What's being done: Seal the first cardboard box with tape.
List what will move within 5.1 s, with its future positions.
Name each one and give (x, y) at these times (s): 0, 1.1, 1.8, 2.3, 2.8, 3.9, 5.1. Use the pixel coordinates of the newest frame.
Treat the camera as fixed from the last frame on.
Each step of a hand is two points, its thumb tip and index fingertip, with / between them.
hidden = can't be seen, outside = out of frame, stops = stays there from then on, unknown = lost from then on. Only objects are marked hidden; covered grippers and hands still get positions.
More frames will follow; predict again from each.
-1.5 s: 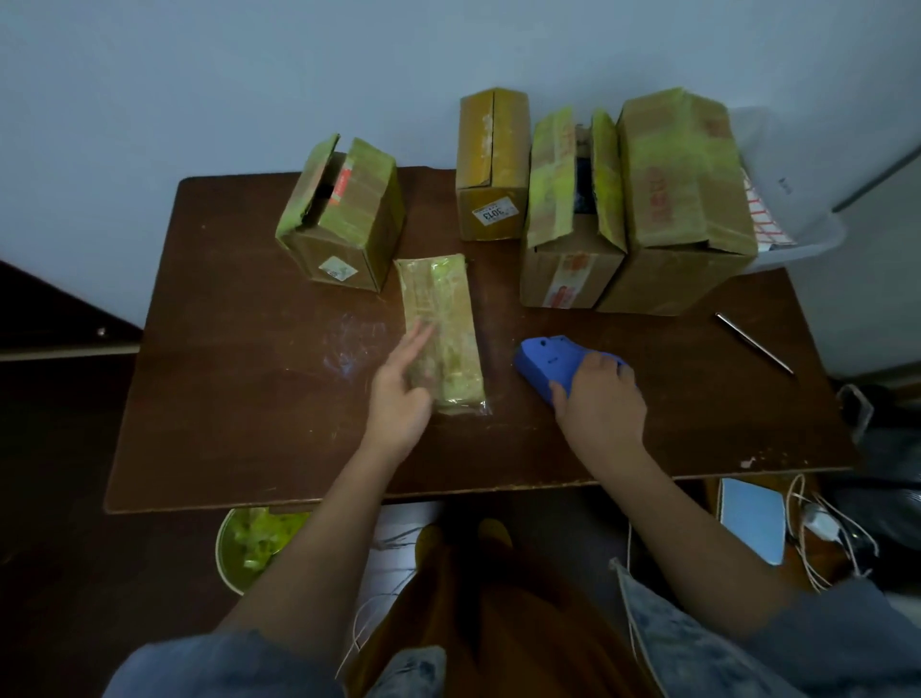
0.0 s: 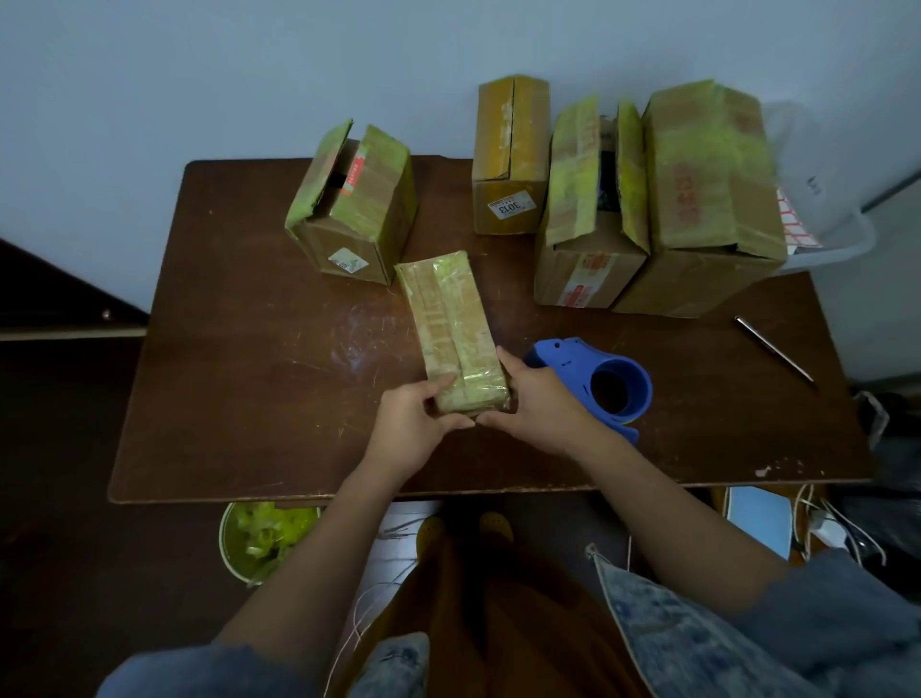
narrow taped cardboard box: (452, 334) (452, 334) (452, 335) (448, 331) (448, 329) (446, 325) (403, 386)
left hand: (470, 423)/(449, 373) (448, 433)/(421, 374) (411, 424)/(419, 389) (426, 367)/(414, 341) (422, 367)/(414, 345) (427, 353)/(429, 338) (379, 366)/(300, 358)
right hand: (476, 417)/(498, 338) (509, 408)/(508, 362) (535, 401)/(512, 374) (487, 361)/(494, 319) (459, 357)/(488, 319) (484, 341)/(472, 335) (457, 370)/(489, 330)

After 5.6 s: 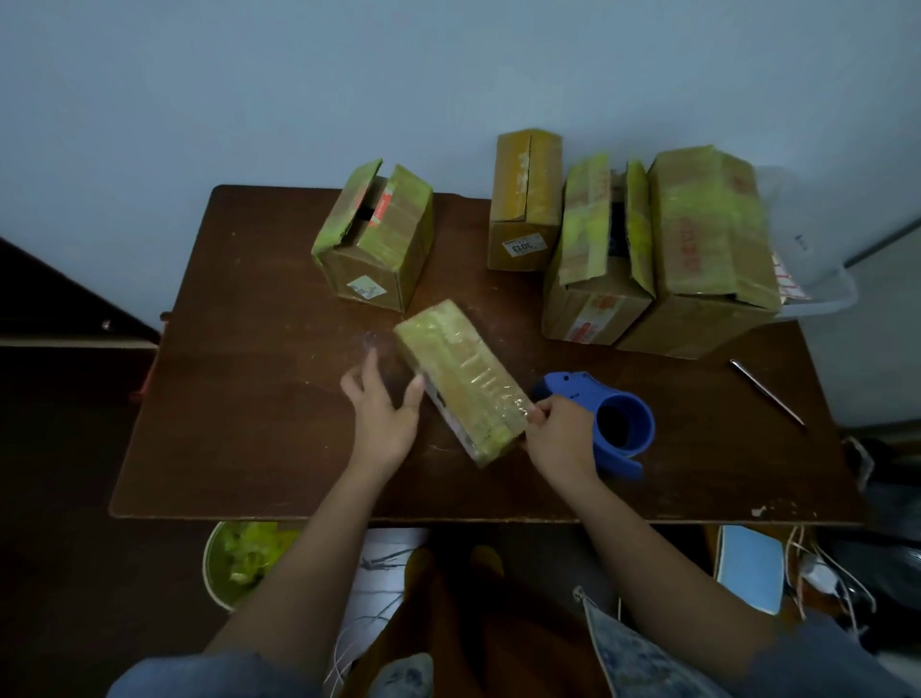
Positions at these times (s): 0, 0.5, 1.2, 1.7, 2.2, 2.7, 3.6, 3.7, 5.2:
blue tape dispenser: (602, 417) (602, 417) (595, 407) (563, 419) (550, 435) (541, 448) (553, 468) (571, 475) (600, 487)
left hand: (419, 380)/(374, 350) (464, 438)/(446, 379) (459, 439)/(427, 380) (478, 413)/(478, 361) (494, 421)/(505, 425) (469, 426)/(495, 379) (452, 414)/(463, 417) (429, 406)/(439, 408) (384, 418)/(394, 421)
right hand: (528, 407)/(526, 417) (493, 426)/(492, 438) (569, 425)/(595, 420) (563, 443)/(572, 431) (558, 464)/(562, 453) (554, 479)/(550, 462) (536, 498)/(554, 461) (547, 499)/(565, 468) (572, 509)/(625, 485)

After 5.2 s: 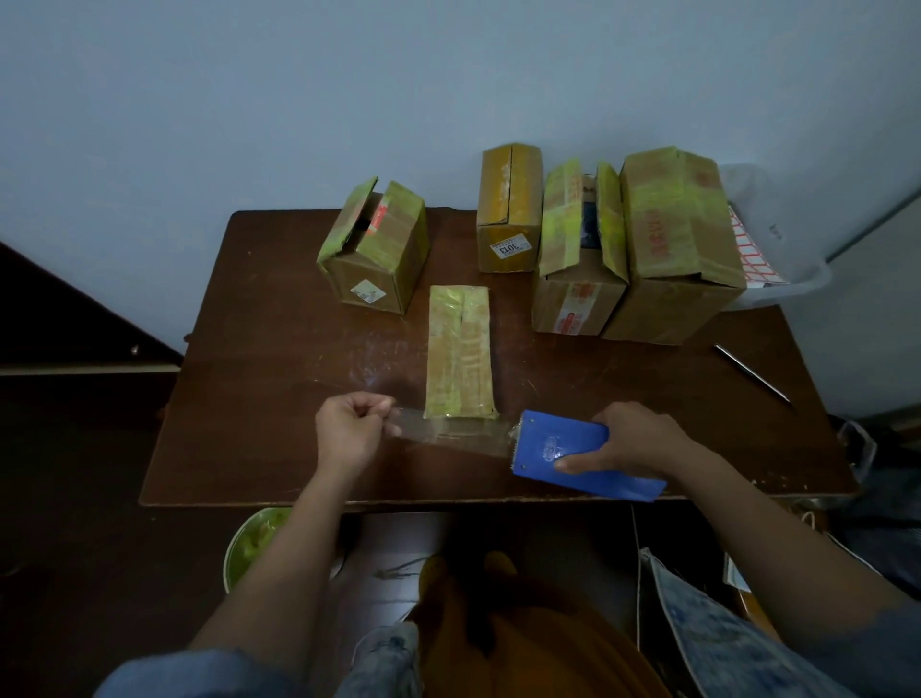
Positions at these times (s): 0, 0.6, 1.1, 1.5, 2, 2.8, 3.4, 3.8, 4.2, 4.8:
blue tape dispenser: (581, 453) (599, 422) (593, 422) (588, 423) (583, 429) (591, 426) (576, 414) (578, 386) (562, 396) (565, 406)
left hand: (383, 401)/(391, 403) (409, 406)/(417, 404) (409, 407)/(416, 406) (419, 409)/(424, 406) (417, 401)/(415, 386) (481, 409)/(484, 372) (473, 407)/(474, 367) (472, 403)/(475, 365) (421, 395)/(411, 362) (407, 402)/(417, 409)
right hand: (553, 470)/(607, 454) (567, 435)/(614, 415) (562, 433)/(607, 414) (556, 434)/(605, 418) (552, 439)/(607, 418) (561, 438)/(616, 414) (529, 403)/(574, 392) (538, 387)/(574, 401) (545, 393)/(573, 383) (490, 401)/(487, 422)

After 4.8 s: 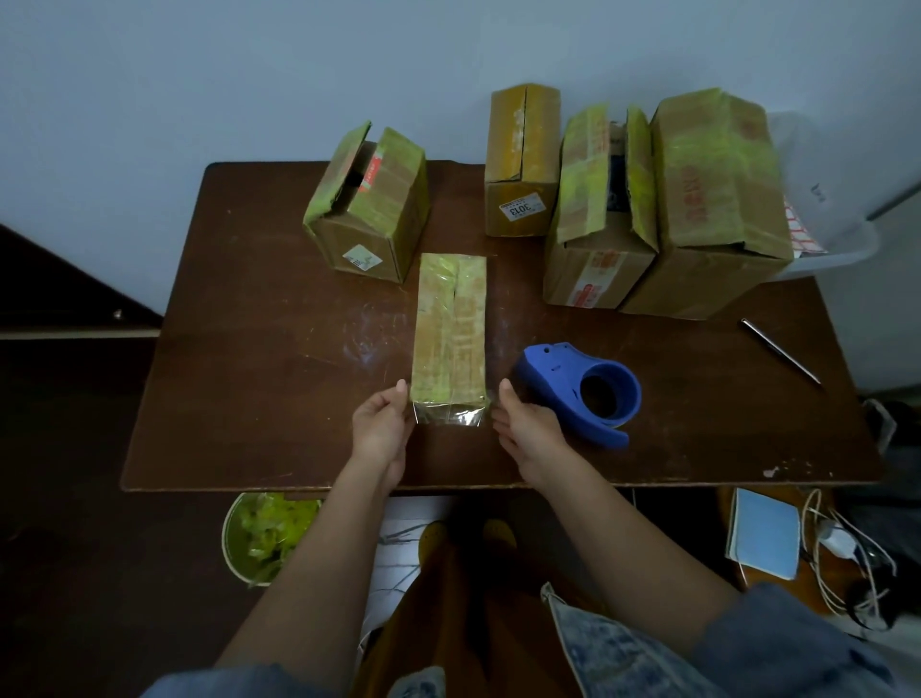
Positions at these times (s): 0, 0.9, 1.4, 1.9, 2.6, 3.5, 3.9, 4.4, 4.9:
left hand: (407, 383)/(418, 390) (405, 398)/(386, 368) (442, 410)/(437, 385) (430, 418)/(435, 359) (450, 417)/(409, 352) (427, 376)/(422, 357) (430, 378)/(435, 370) (444, 415)/(443, 370) (436, 417)/(446, 372)
right hand: (498, 383)/(494, 403) (513, 399)/(511, 379) (460, 406)/(476, 355) (498, 421)/(486, 352) (457, 391)/(490, 341) (483, 373)/(489, 348) (471, 376)/(481, 354) (447, 422)/(491, 356) (468, 418)/(488, 353)

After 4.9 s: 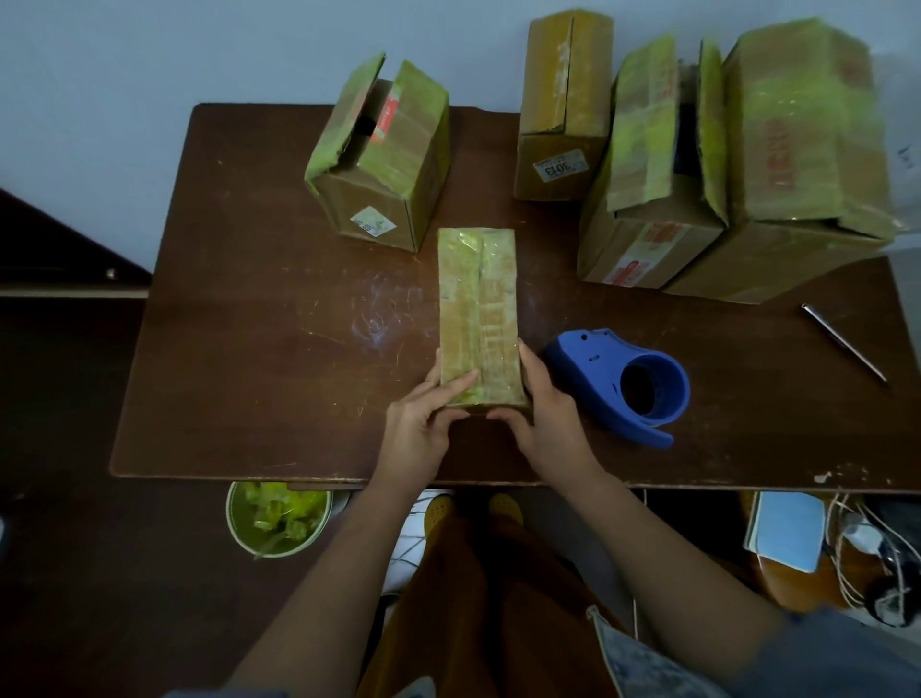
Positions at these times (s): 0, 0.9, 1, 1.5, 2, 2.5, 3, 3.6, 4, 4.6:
narrow taped cardboard box: (479, 318) (479, 317) (478, 318) (479, 316) (477, 314) (478, 316) (475, 313) (435, 358) (419, 352) (418, 364)
left hand: (455, 408)/(469, 360) (451, 406)/(439, 425) (442, 411)/(441, 422) (468, 406)/(465, 356) (469, 409)/(465, 357) (421, 373)/(409, 342) (460, 357)/(451, 338) (366, 368)/(371, 338) (400, 359)/(352, 379) (349, 356)/(341, 352)
right hand: (492, 411)/(516, 338) (527, 406)/(531, 413) (536, 409)/(523, 409) (525, 417)/(524, 405) (507, 400)/(528, 394) (537, 359)/(537, 332) (476, 371)/(509, 323) (502, 328)/(525, 309) (434, 316)/(468, 246) (463, 262)/(460, 283)

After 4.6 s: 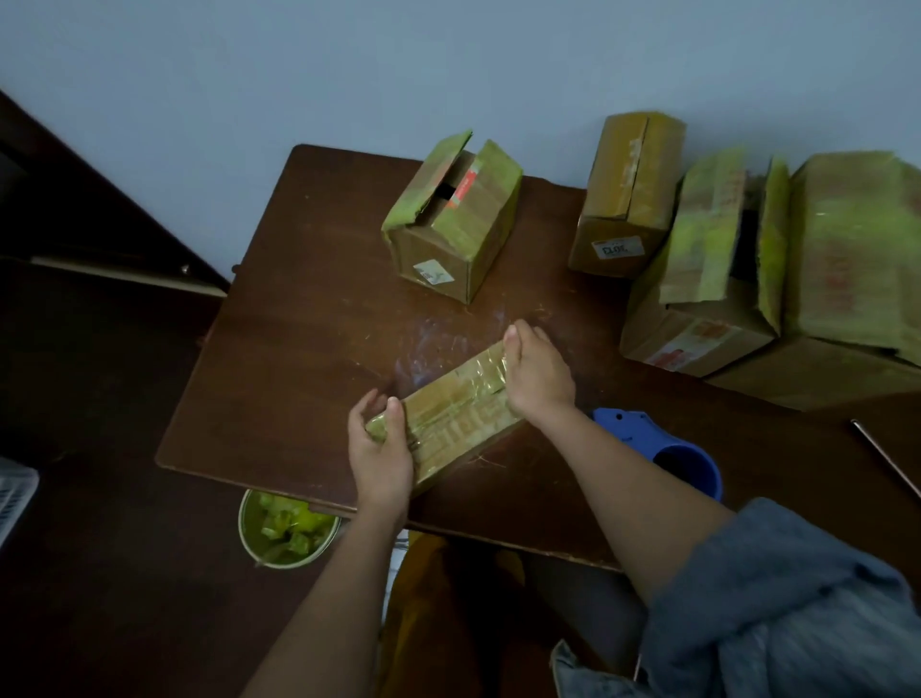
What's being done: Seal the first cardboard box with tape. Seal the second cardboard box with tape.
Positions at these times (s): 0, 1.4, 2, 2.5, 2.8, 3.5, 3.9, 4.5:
narrow taped cardboard box: (452, 412) (347, 183) stops
small cardboard box with red label: (453, 219) (453, 219) (451, 261) (481, 397) (483, 437) (489, 433) (500, 437) (507, 423)
left hand: (392, 397)/(384, 390) (318, 252)/(292, 235) (390, 238)/(400, 250) (448, 358)/(451, 356) (460, 418)/(449, 396) (465, 425)/(442, 389) (504, 445)/(509, 388) (522, 433)/(492, 379)
right hand: (512, 325)/(506, 342) (489, 245)/(505, 247) (508, 251)/(495, 255) (524, 352)/(526, 355) (517, 418)/(531, 399) (518, 440)/(536, 419) (545, 449)/(565, 441) (624, 467)/(658, 453)

